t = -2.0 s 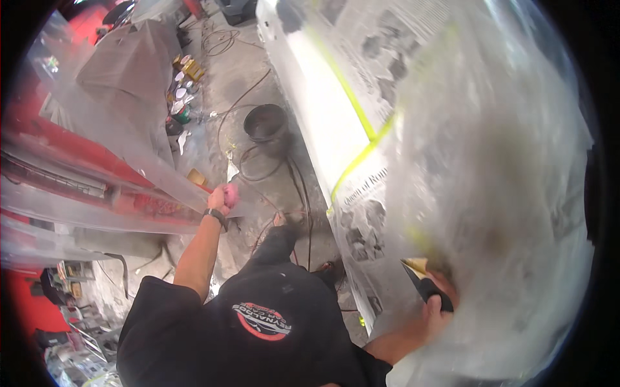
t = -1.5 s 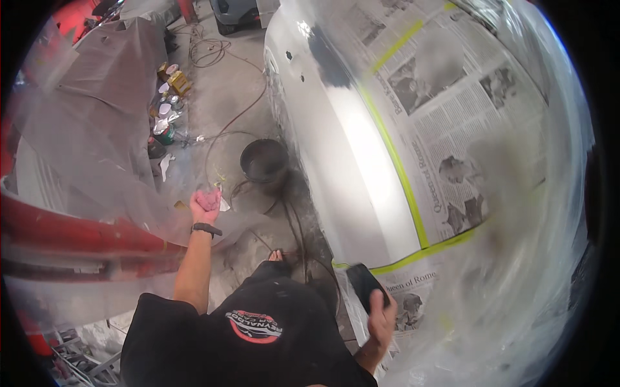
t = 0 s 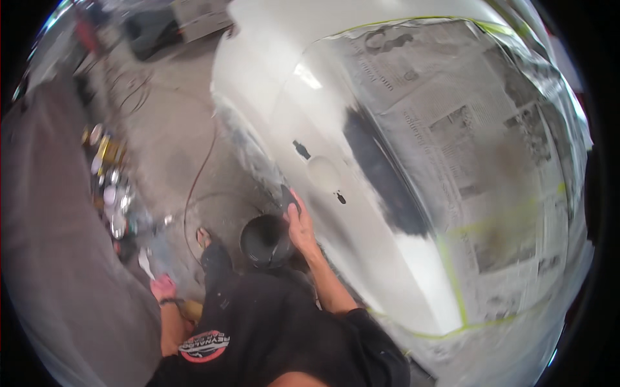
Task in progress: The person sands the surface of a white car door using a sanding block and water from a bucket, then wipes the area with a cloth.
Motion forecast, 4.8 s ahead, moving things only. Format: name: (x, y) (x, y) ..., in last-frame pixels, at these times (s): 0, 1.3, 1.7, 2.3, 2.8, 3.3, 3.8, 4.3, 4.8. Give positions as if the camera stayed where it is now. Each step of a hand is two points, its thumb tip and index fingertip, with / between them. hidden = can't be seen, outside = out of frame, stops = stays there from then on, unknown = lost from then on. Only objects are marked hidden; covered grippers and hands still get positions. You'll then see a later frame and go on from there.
sanding block with dark sandpaper: (290, 201) (287, 90) (295, 80) (281, 40) (275, 34) (307, 63) (294, 85) (300, 80) (295, 71)
pink cloth: (164, 284) (226, 33) (253, 24) (298, 14) (301, 3) (303, 6) (302, 6) (299, 3) (301, 8)
left hand: (151, 277)/(157, 277) (230, 44)/(229, 39) (282, 37)/(285, 29) (299, 15)/(302, 11) (305, 3)/outside stops
right hand: (293, 205)/(295, 190) (267, 86)/(288, 76) (281, 67)/(302, 70) (272, 36)/(289, 37) (268, 32)/(286, 33) (298, 49)/(313, 60) (301, 67)/(313, 84) (306, 68)/(315, 84) (294, 52)/(306, 64)

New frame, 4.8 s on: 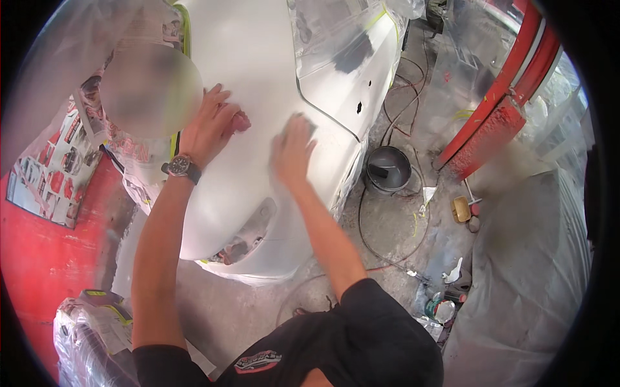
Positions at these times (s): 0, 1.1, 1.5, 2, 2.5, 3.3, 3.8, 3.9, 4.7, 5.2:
sanding block with dark sandpaper: (298, 132) (318, 132) (301, 123) (279, 137) (244, 171) (233, 160) (255, 156) (263, 127) (255, 132) (253, 132)
pink cloth: (239, 121) (237, 121) (235, 122) (235, 122) (231, 124) (225, 123) (225, 124) (229, 121) (233, 171) (233, 171)
left hand: (227, 123)/(232, 107) (229, 119)/(232, 107) (229, 121)/(233, 106) (225, 119)/(231, 107) (222, 121)/(227, 109) (218, 121)/(224, 108) (221, 122)/(225, 109) (225, 121)/(229, 109) (212, 147)/(197, 134) (185, 143)/(182, 141)
right hand: (269, 147)/(287, 125) (305, 155)/(306, 135) (277, 142)/(292, 118) (252, 157)/(270, 130) (235, 182)/(241, 155) (220, 167)/(235, 138) (239, 159)/(257, 133) (242, 145)/(261, 118) (247, 150)/(249, 126) (246, 149)/(246, 125)

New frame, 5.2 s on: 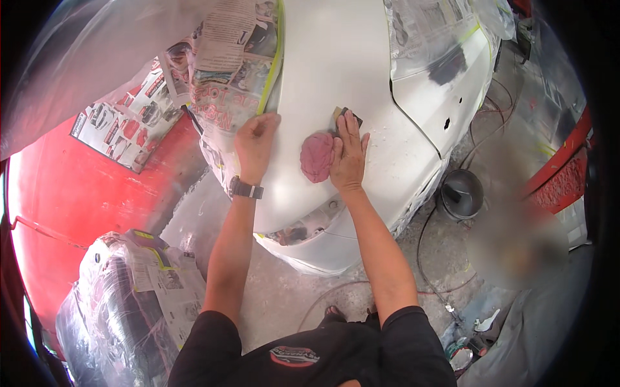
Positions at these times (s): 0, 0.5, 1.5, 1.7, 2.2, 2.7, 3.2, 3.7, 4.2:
sanding block with dark sandpaper: (346, 124) (345, 124) (363, 125) (373, 116) (385, 109) (388, 121) (328, 179) (342, 162) (369, 141)
pink cloth: (317, 157) (317, 157) (328, 137) (329, 141) (337, 139) (332, 141) (325, 156) (333, 120) (335, 123)
left hand: (276, 118)/(273, 116) (272, 127)/(271, 125) (330, 154)/(340, 139) (327, 156)/(339, 139) (332, 153)/(344, 141) (330, 153)/(342, 142) (316, 149)/(332, 136) (334, 110)/(343, 102) (338, 114)/(343, 101)
right hand: (336, 139)/(340, 115) (335, 138)/(340, 115) (343, 126)/(366, 108) (355, 120)/(375, 104) (368, 111)/(386, 101) (368, 119)/(388, 106) (318, 197)/(321, 170) (338, 182)/(339, 156) (343, 172)/(348, 144)

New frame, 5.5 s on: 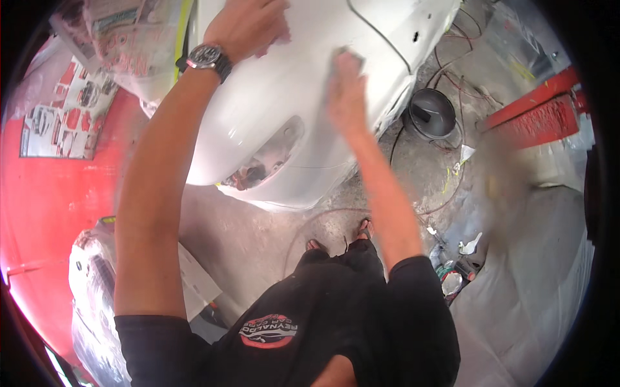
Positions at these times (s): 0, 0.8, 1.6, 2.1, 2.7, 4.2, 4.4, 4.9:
sanding block with dark sandpaper: (346, 65) (364, 61) (366, 48) (307, 49) (303, 33) (235, 83) (287, 14) (252, 98)
pink cloth: (278, 37) (280, 31) (273, 34) (274, 31) (274, 29) (230, 154) (232, 156) (235, 149)
left hand: (280, 26)/(284, 7) (275, 15)/(280, 4) (270, 18)/(278, 7) (273, 18)/(280, 6) (273, 22)/(280, 7) (220, 151)/(226, 141) (228, 151)/(234, 142) (237, 155)/(243, 151)
right hand: (317, 92)/(323, 65) (341, 74)/(351, 54) (346, 48)/(359, 34) (279, 77)/(293, 48) (278, 50)/(303, 23) (245, 93)/(227, 68) (256, 45)/(267, 14) (254, 103)/(251, 74)

